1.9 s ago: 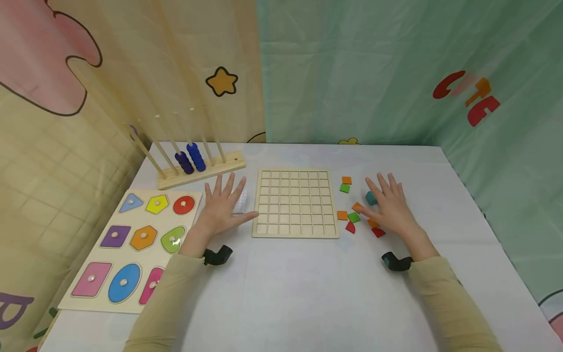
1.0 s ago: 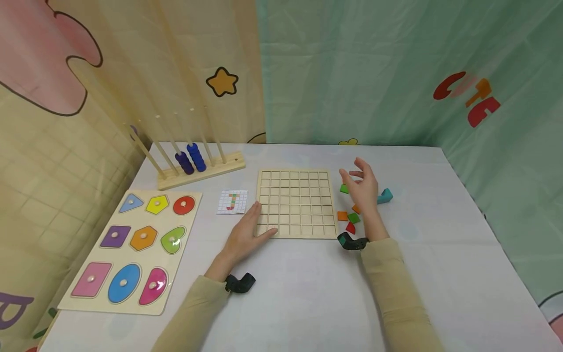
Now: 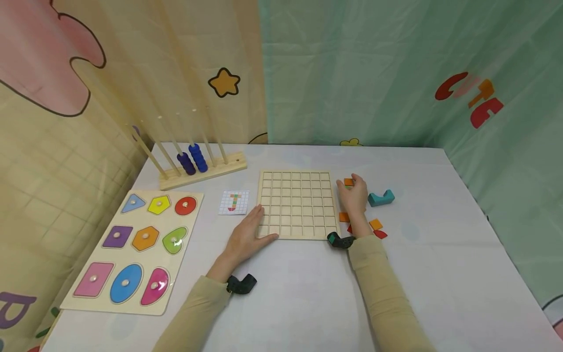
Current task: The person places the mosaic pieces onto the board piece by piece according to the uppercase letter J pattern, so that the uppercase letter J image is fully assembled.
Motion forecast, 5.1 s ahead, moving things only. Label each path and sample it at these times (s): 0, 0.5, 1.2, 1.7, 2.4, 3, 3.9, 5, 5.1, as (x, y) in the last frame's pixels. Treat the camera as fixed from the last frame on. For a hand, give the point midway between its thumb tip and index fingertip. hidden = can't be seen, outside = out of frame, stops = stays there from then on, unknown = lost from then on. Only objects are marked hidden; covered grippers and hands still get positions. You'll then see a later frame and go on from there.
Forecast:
orange square tile: (348, 182) (348, 182) (345, 182) (343, 182) (337, 181) (307, 181) (286, 183) stops
right hand: (345, 177) (347, 178) (346, 180) (344, 182) (338, 179) (308, 177) (287, 179) (340, 179) (341, 181)

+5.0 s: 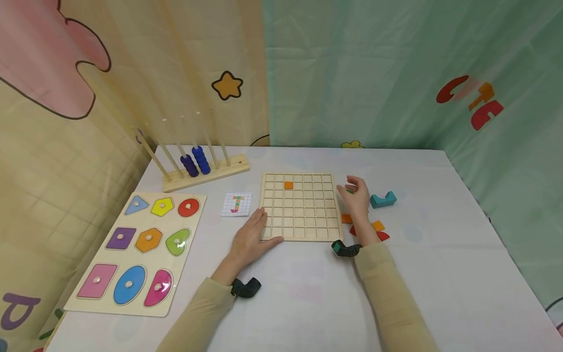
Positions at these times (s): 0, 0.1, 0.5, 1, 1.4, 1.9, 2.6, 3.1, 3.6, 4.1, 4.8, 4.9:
green square tile: (350, 192) (350, 192) (350, 192) (349, 194) (348, 194) (348, 194) (346, 193) (344, 194) (344, 192) (328, 193) (302, 182) (300, 183)
right hand: (342, 181) (343, 183) (344, 186) (348, 190) (349, 190) (347, 191) (345, 191) (342, 191) (342, 189) (326, 190) (302, 180) (300, 180)

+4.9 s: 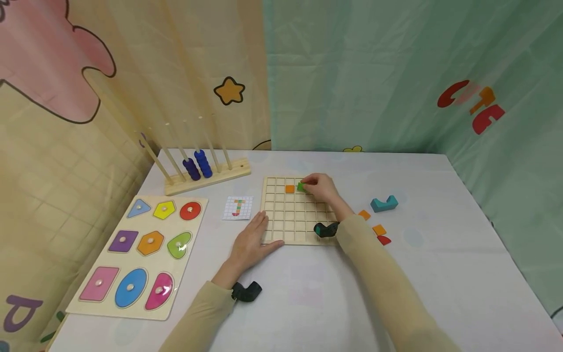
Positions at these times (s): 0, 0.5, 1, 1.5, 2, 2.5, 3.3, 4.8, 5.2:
orange square tile: (346, 223) (346, 223) (346, 223) (346, 223) (346, 223) (346, 223) (347, 223) (337, 209) (318, 192)
right hand: (301, 183) (298, 186) (316, 186) (341, 199) (348, 210) (347, 216) (344, 221) (337, 208) (319, 188)

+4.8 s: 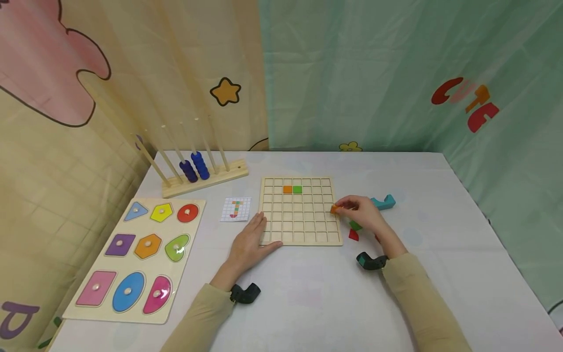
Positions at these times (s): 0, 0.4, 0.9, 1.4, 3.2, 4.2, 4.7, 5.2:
orange square tile: (335, 209) (316, 192) (308, 189) stops
right hand: (335, 208) (317, 188) (307, 185) (311, 187) (372, 222) (376, 225) stops

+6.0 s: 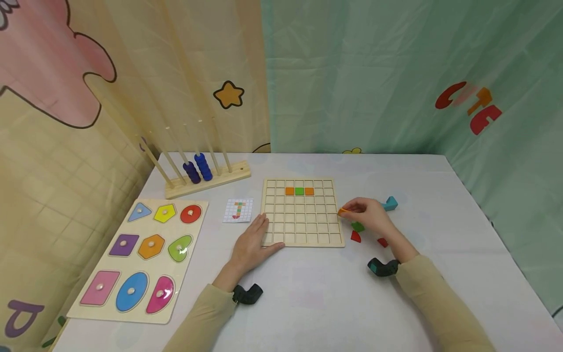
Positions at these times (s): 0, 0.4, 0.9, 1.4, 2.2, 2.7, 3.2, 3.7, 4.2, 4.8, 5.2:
orange square tile: (343, 211) (312, 201) (301, 198) stops
right hand: (341, 212) (311, 198) (300, 196) (299, 197) (349, 197) (358, 215) (358, 220) (357, 224) stops

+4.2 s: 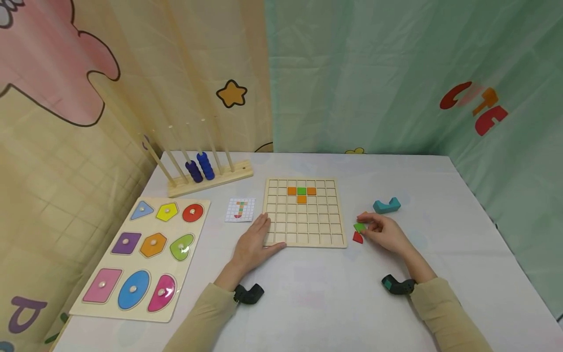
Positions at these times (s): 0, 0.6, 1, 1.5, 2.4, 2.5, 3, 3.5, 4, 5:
green square tile: (360, 227) (361, 227) (363, 228) (346, 216) (303, 207) stops
right hand: (359, 227) (361, 228) (361, 229) (348, 215) (303, 204) (302, 205) (309, 206) (342, 206) (360, 215) (365, 220)

